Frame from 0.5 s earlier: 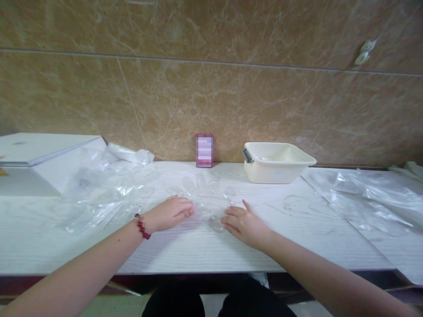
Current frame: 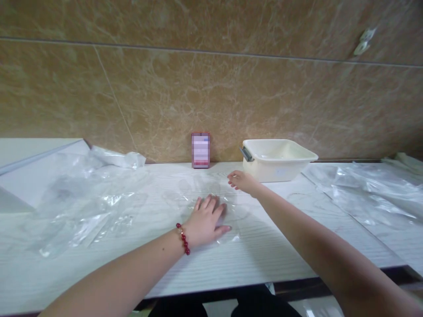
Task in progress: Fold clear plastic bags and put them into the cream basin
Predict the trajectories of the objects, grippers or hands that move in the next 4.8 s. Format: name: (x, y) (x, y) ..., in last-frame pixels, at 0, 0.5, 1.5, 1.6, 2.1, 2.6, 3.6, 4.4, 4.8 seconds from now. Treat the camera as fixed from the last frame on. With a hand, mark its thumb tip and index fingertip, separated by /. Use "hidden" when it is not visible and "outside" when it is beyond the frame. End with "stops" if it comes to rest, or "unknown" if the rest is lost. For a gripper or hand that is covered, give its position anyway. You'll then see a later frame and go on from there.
clear plastic bag: (209, 202) (209, 203) (208, 203) (207, 203) (205, 201) (210, 212) stops
right hand: (229, 179)/(228, 180) (207, 178)/(211, 179) (209, 175)/(212, 177) (208, 177)/(211, 177) (212, 179)/(210, 170) (214, 180)/(215, 169) (216, 179)/(217, 168) (217, 178)/(219, 170) (219, 179)/(215, 173)

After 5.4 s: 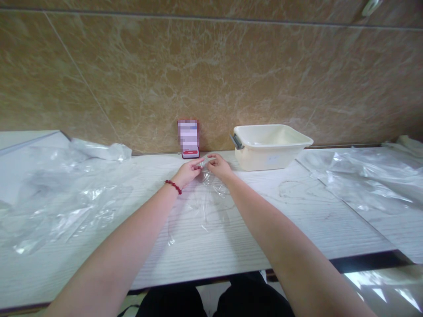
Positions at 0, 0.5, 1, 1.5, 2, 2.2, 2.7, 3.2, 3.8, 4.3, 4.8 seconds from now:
clear plastic bag: (200, 202) (201, 200) (199, 192) (198, 194) (187, 198) (188, 198) (184, 199) (186, 195) (193, 197) stops
left hand: (203, 171)/(205, 159) (202, 170)/(204, 157) (218, 204)/(209, 185) (214, 214)/(211, 193) (213, 224)/(209, 198) (213, 225)/(210, 199) (211, 227)/(208, 204) (206, 217)/(200, 194) (198, 227)/(190, 191) (214, 237)/(222, 207) (215, 246)/(223, 215)
right hand: (207, 165)/(207, 158) (208, 161)/(210, 155) (207, 165)/(206, 161) (212, 162)/(211, 158) (179, 190)/(172, 188) (178, 189)/(172, 183) (168, 188)/(159, 193) (188, 167)/(178, 165) (206, 187)/(200, 175) (228, 182)/(232, 181) (223, 177)/(224, 181)

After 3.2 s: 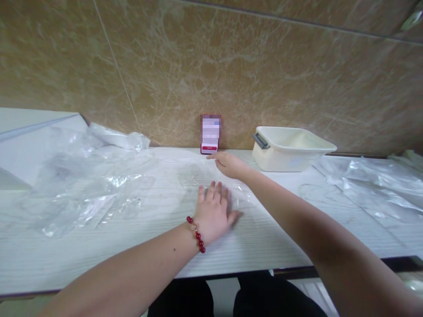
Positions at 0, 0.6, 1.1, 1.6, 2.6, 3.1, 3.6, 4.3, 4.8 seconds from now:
clear plastic bag: (215, 189) (219, 193) (221, 190) (223, 193) (219, 194) (221, 195) (221, 196) (222, 197) (223, 200)
left hand: (242, 212)/(229, 189) (231, 222)/(215, 187) (252, 233)/(252, 204) (253, 241)/(254, 212) (236, 194)/(238, 181) (235, 192)/(235, 198) (230, 194)/(229, 194) (224, 192)/(225, 189) (222, 190)/(223, 185)
right hand: (216, 162)/(205, 160) (230, 183)/(223, 171) (250, 180)/(253, 180) (250, 175)/(249, 179) (244, 192)/(240, 183) (241, 198)/(239, 184) (244, 200)/(237, 190) (245, 204)/(236, 191) (246, 206)/(236, 190)

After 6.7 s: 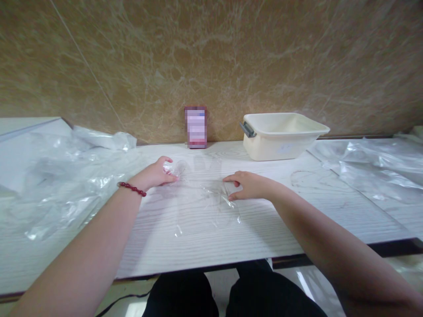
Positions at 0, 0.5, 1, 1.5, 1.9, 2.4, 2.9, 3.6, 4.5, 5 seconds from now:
clear plastic bag: (204, 193) (202, 193) (203, 193) (202, 192) (201, 191) (199, 192) (200, 193) (197, 191) (193, 175) (196, 171)
left hand: (179, 179)/(174, 163) (179, 180)/(182, 158) (186, 181)/(189, 170) (175, 178)/(174, 178) (175, 188)/(174, 186) (173, 185)/(174, 185) (179, 182)/(184, 174) (177, 186)/(183, 171) (167, 154)/(192, 168) (188, 168)/(188, 171)
right hand: (230, 200)/(222, 182) (226, 189)/(223, 178) (226, 187)/(222, 180) (225, 184)/(220, 178) (199, 183)/(195, 179) (197, 184)/(194, 180) (213, 174)/(209, 171) (214, 229)/(215, 222) (203, 173)/(202, 175) (211, 159)/(212, 163)

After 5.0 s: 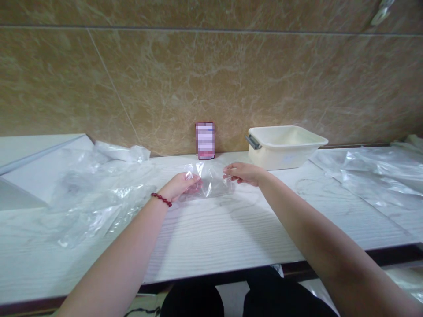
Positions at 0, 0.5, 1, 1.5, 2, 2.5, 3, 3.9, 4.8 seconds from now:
left hand: (202, 178)/(201, 181) (199, 174)/(198, 176) (193, 174)/(189, 171) (202, 183)/(201, 177) (204, 183)/(203, 176) (202, 184)/(201, 178) (197, 176)/(193, 171) (194, 169)/(191, 167) (206, 179)/(200, 169)
right hand: (223, 170)/(223, 173) (228, 181)/(230, 182) (230, 181)/(230, 181) (234, 181)/(232, 169) (230, 177)/(226, 172) (230, 181)/(230, 176) (232, 177)/(233, 170) (234, 168)/(233, 165) (234, 164)/(231, 161)

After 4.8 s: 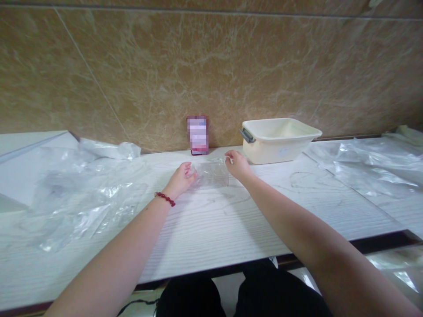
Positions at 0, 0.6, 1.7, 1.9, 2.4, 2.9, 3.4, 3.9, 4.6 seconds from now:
left hand: (198, 175)/(192, 164) (193, 177)/(194, 165) (205, 180)/(199, 170) (203, 181)/(194, 170) (194, 179)/(188, 169) (222, 198)/(214, 181) (208, 182)/(212, 176) (194, 169)/(202, 167) (197, 175)/(199, 170)
right hand: (227, 159)/(224, 155) (205, 179)/(206, 167) (210, 175)/(212, 165) (214, 172)/(216, 162) (230, 174)/(228, 166) (228, 182)/(227, 183) (219, 175)/(214, 171) (218, 174)/(217, 176) (220, 167)/(220, 167)

